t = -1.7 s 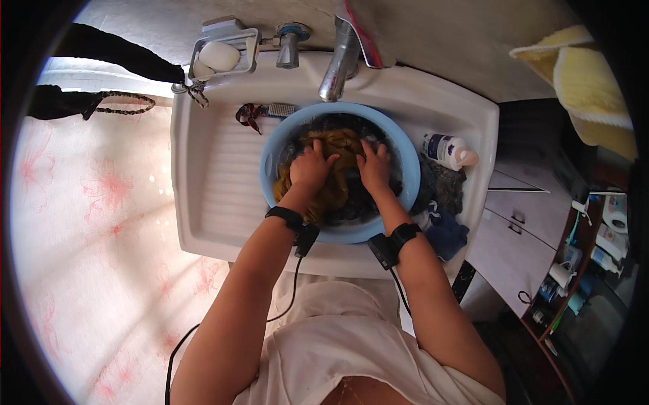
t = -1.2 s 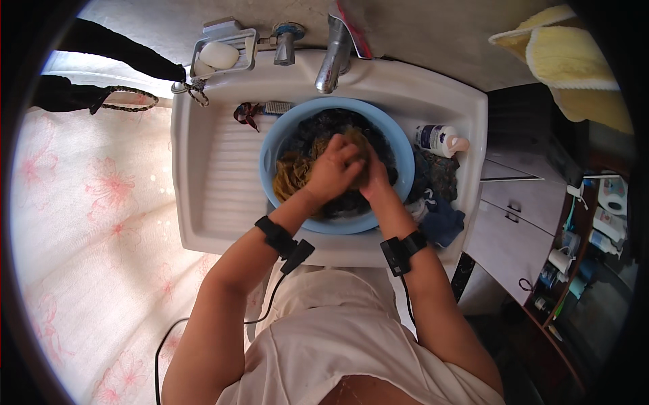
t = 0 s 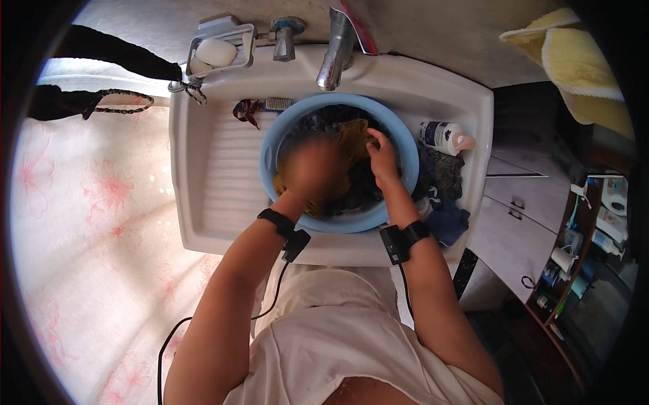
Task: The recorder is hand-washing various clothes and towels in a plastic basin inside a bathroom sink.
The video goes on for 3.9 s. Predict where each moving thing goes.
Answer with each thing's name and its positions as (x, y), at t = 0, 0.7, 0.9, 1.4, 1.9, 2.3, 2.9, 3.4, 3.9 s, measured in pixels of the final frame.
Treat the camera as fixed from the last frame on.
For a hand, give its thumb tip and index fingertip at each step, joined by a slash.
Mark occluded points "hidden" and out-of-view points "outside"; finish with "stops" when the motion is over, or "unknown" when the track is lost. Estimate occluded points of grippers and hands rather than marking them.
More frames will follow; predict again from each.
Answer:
mustard-yellow garment: (333, 162) (315, 171) (311, 171) (291, 179) (333, 167) (328, 158) (302, 175) (332, 163) (329, 169)
left hand: (338, 157)/(328, 141) (395, 177)/(385, 174) (394, 161)/(381, 162) (358, 138)/(347, 144) (339, 155)/(323, 128) (347, 148)/(342, 134) (361, 133)/(348, 141) (328, 130)/(318, 121) (334, 143)/(328, 131)
right hand: (366, 142)/(371, 130) (381, 150)/(366, 139) (363, 148)/(349, 142) (355, 148)/(341, 151) (357, 151)/(366, 134) (367, 147)/(365, 136) (356, 150)/(336, 151) (371, 135)/(366, 136) (354, 136)/(357, 131)

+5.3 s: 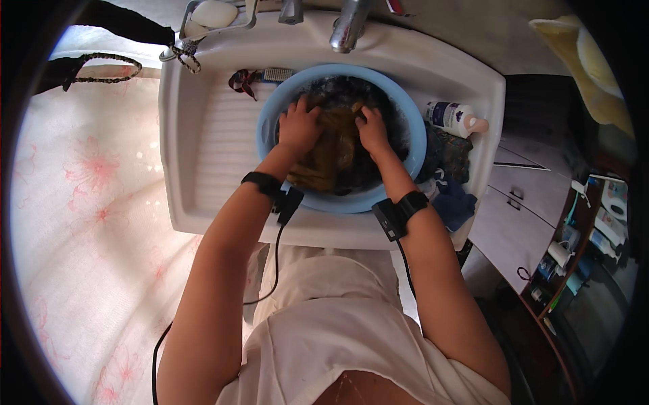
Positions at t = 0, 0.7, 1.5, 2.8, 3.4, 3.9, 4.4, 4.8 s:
mustard-yellow garment: (328, 145) (298, 148) (311, 147) (317, 159) (333, 138) (321, 130) (316, 127) (308, 145)
left hand: (325, 129)/(322, 111) (272, 128)/(279, 123) (262, 143)/(262, 132) (348, 116)/(335, 125) (327, 134)/(305, 125) (335, 145)/(319, 142) (352, 143)/(360, 131) (348, 122)/(337, 127)
right hand: (358, 116)/(363, 106) (321, 113)/(315, 108) (379, 111)/(376, 105) (346, 125)/(327, 128) (368, 112)/(367, 112) (348, 116)/(350, 100) (380, 117)/(363, 114) (344, 130)/(325, 129)

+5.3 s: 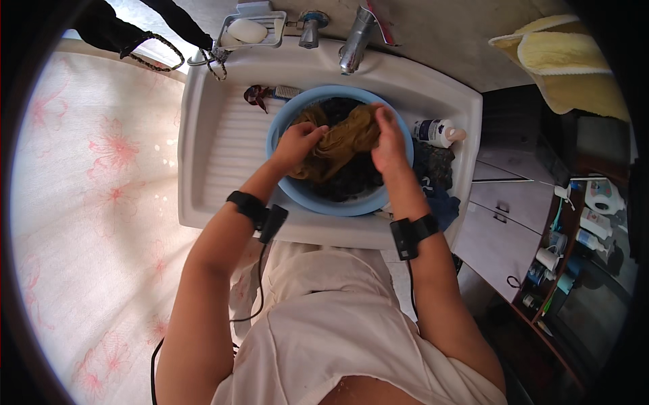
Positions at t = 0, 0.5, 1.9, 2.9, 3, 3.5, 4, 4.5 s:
mustard-yellow garment: (335, 145) (346, 138) (325, 141) (321, 141) (315, 144) (318, 145) (328, 145) (329, 139)
left hand: (328, 130)/(321, 139) (311, 137)/(318, 133) (336, 160)/(326, 145) (373, 146)/(374, 144) (380, 150)/(379, 149) (377, 141)/(364, 144) (310, 121)/(303, 115) (331, 141)/(326, 129)
right hand: (384, 110)/(378, 106) (392, 143)/(392, 128) (355, 136)/(364, 125) (368, 125)/(350, 127) (367, 125)/(345, 126) (364, 133)/(345, 136) (374, 123)/(363, 124) (358, 133)/(364, 126)

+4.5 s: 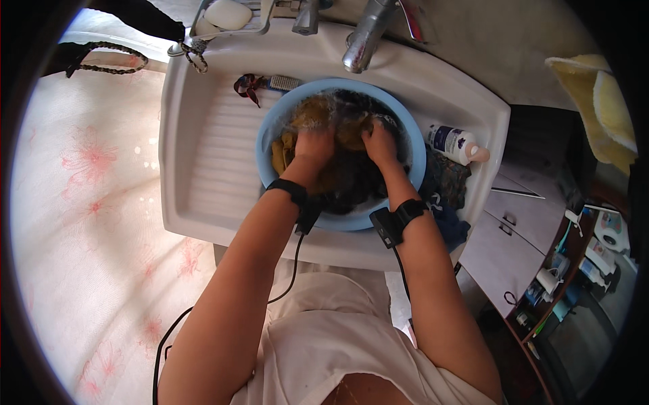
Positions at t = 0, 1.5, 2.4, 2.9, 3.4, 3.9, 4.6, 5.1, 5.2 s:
mustard-yellow garment: (330, 137) (342, 136) (319, 136) (342, 146) (340, 146) (299, 142) (352, 139) (303, 149) (314, 160)
left hand: (332, 140)/(327, 126) (338, 138)/(327, 130) (360, 150)/(353, 151) (315, 119)/(318, 123) (330, 119)/(341, 118) (365, 128)/(349, 133) (338, 157)/(338, 136) (383, 167)/(368, 162) (354, 133)/(342, 139)
right hand: (364, 133)/(371, 124) (383, 125)/(383, 125) (371, 143)/(367, 146) (413, 133)/(407, 135) (409, 134)/(393, 135) (350, 145)/(332, 146) (417, 120)/(397, 117) (357, 140)/(337, 141) (342, 142)/(325, 141)

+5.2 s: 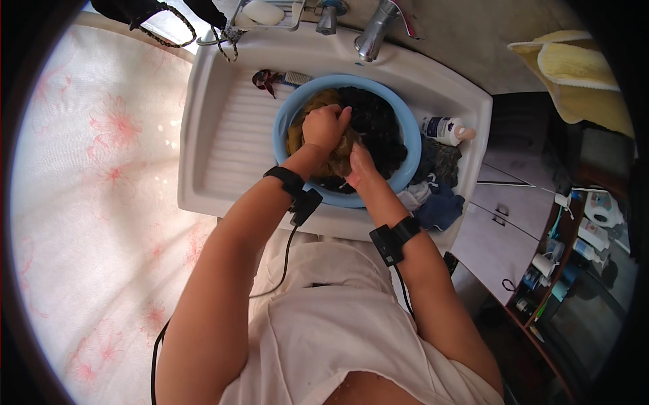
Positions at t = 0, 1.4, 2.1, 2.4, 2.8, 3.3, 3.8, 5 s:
mustard-yellow garment: (327, 142) (339, 140) (332, 125) (331, 128) (334, 132) (347, 134) (346, 139) (336, 129)
left hand: (363, 116)/(351, 123) (354, 117)/(342, 121) (340, 157)/(327, 130) (336, 148)/(326, 132) (326, 134)/(321, 126) (372, 129)/(348, 142) (346, 119)/(332, 134) (342, 153)/(324, 125)
right hand: (350, 127)/(335, 128) (367, 121)/(356, 121) (350, 141)/(346, 124) (351, 138)/(348, 124) (360, 129)/(355, 119) (370, 130)/(346, 129) (373, 130)/(354, 135) (350, 136)/(347, 115)

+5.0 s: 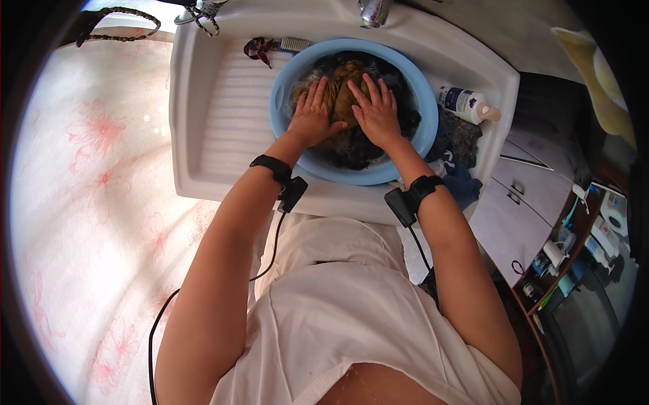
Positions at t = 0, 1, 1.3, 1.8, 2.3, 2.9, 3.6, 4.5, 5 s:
mustard-yellow garment: (338, 99) (342, 107) (358, 109) (356, 117) (349, 107) (340, 104) (340, 111) (373, 127) (350, 120)
left hand: (345, 125)/(324, 95) (331, 92)/(327, 87) (358, 72)/(370, 77) (360, 66)/(369, 80) (320, 76)/(299, 76) (337, 136)/(324, 97) (335, 128)/(322, 95) (392, 106)/(380, 113) (336, 80)/(325, 94)
right hand: (354, 107)/(349, 84) (369, 93)/(370, 84) (387, 87)/(376, 86) (364, 91)/(348, 92) (388, 90)/(396, 86) (349, 99)/(354, 75) (348, 91)/(356, 71) (389, 90)/(367, 86) (371, 94)/(359, 98)

